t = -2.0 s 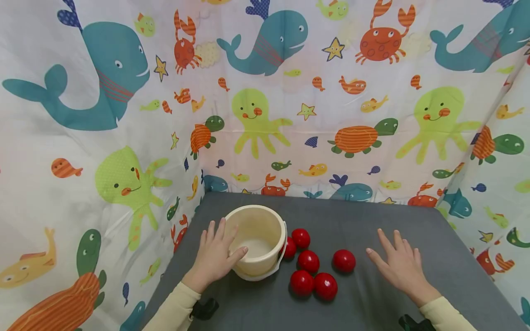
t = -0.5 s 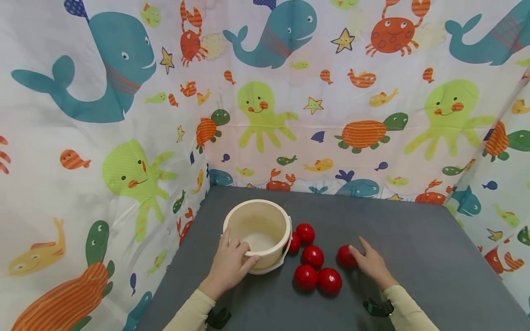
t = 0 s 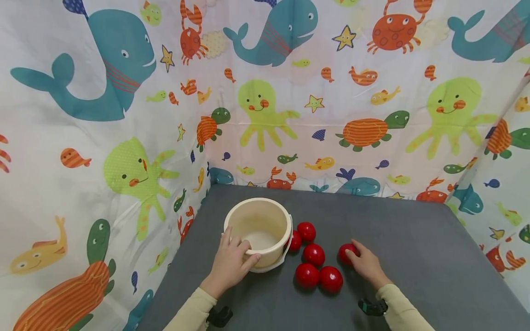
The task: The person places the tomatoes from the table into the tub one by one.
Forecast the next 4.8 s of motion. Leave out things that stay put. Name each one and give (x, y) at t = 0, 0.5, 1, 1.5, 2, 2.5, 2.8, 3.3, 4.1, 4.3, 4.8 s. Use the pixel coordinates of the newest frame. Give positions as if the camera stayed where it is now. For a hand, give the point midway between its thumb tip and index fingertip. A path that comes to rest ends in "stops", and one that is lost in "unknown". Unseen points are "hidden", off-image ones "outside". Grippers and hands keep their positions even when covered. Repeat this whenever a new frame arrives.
red tomato: (348, 255) (348, 254) (348, 253) (341, 236) (313, 212) (275, 212) (262, 220) (257, 224) (256, 227) (254, 234) (259, 238)
right hand: (350, 244) (348, 245) (347, 244) (341, 227) (313, 205) (275, 206) (261, 212) (255, 216) (254, 222) stops

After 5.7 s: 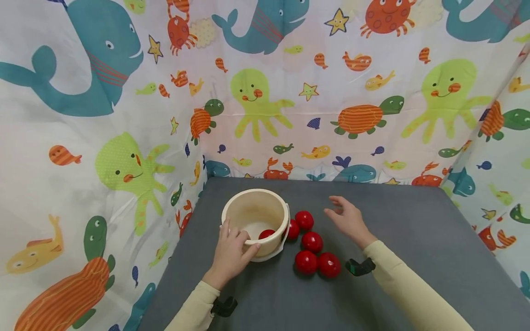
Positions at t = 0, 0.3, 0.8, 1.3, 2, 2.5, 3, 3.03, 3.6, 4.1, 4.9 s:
red tomato: (329, 266) (329, 266) (329, 266) (328, 263) (329, 261) (324, 223) (280, 193) (277, 193) (249, 203) (247, 210) (250, 233)
right hand: (328, 203) (348, 221) (341, 244) (328, 253) (330, 251) (326, 214) (283, 186) (280, 187) (250, 197) (247, 206) (252, 213)

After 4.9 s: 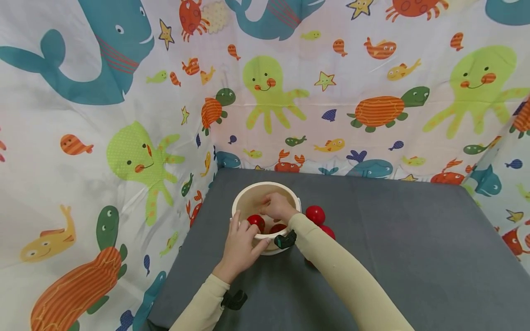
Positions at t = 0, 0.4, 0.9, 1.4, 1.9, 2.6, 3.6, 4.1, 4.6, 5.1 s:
red tomato: (328, 233) (328, 233) (328, 233) (328, 233) (328, 233) (324, 236) (324, 237) (332, 228) (329, 197) (304, 178)
right hand: (263, 207) (263, 202) (303, 184) (346, 205) (349, 226) (326, 228) (326, 228) (332, 219) (331, 189) (306, 169)

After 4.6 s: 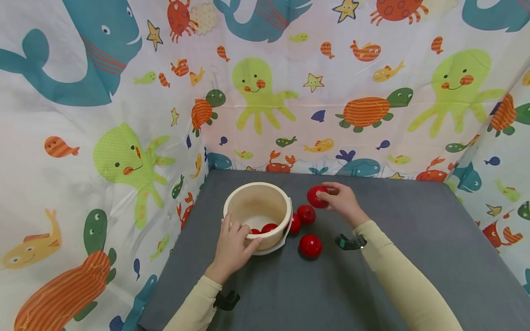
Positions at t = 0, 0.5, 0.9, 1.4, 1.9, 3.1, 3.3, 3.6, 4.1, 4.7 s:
red tomato: (318, 196) (294, 177) (267, 180) (252, 196) (253, 207) (262, 217) stops
right hand: (321, 188) (297, 169) (270, 173) (253, 189) (253, 200) (262, 191) (273, 182) (297, 176) (327, 205) (327, 229)

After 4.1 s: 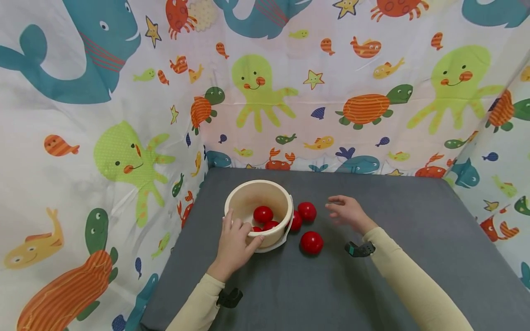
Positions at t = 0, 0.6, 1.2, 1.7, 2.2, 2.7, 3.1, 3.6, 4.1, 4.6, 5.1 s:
red tomato: (311, 243) (311, 243) (313, 243) (312, 242) (312, 241) (320, 232) (327, 210) (307, 187) (280, 181) (264, 188) (256, 196)
right hand: (327, 202) (328, 226) (313, 232) (310, 233) (311, 232) (322, 221) (328, 200) (309, 177) (284, 171) (267, 178) (257, 189)

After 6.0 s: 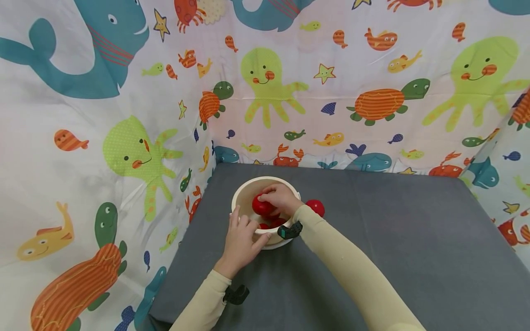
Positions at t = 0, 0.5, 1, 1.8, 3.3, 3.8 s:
red tomato: (263, 204) (254, 215) stops
right hand: (263, 196) (264, 193) (286, 173) (354, 166) (320, 200) (317, 202)

